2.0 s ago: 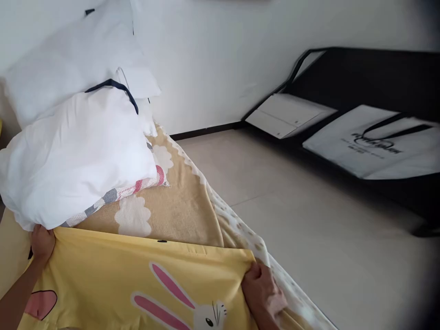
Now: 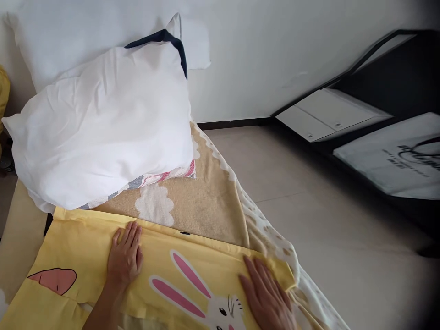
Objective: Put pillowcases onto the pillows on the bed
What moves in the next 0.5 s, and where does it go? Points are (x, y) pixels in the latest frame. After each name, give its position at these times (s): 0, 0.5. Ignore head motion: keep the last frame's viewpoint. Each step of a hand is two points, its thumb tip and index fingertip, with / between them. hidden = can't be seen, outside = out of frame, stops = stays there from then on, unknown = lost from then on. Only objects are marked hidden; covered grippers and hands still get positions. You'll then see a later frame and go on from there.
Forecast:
yellow rabbit-print pillowcase: (151, 284) (153, 304)
left hand: (139, 246)/(143, 227) (129, 247)/(138, 231)
right hand: (238, 275)/(241, 254) (256, 284)/(256, 263)

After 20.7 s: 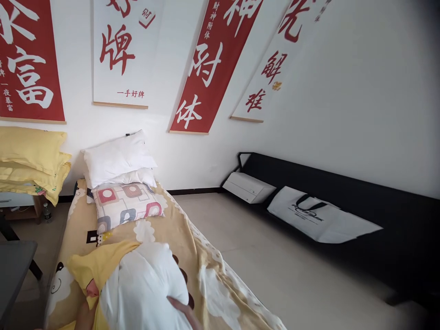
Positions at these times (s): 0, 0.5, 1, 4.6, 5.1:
yellow rabbit-print pillowcase: (96, 270) (96, 273) (96, 278) (116, 285) (115, 272)
white pillow with dark trim: (144, 289) (136, 303) (120, 329) hidden outside

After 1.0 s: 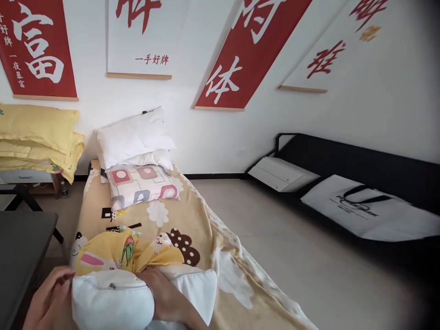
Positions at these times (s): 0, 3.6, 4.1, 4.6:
yellow rabbit-print pillowcase: (113, 252) (132, 259) (133, 249) (137, 258)
white pillow with dark trim: (137, 298) hidden (134, 306) (120, 299)
left hand: (71, 280)/(77, 272) (112, 251)/(126, 242) (126, 263)/(130, 277) (112, 241)/(115, 237)

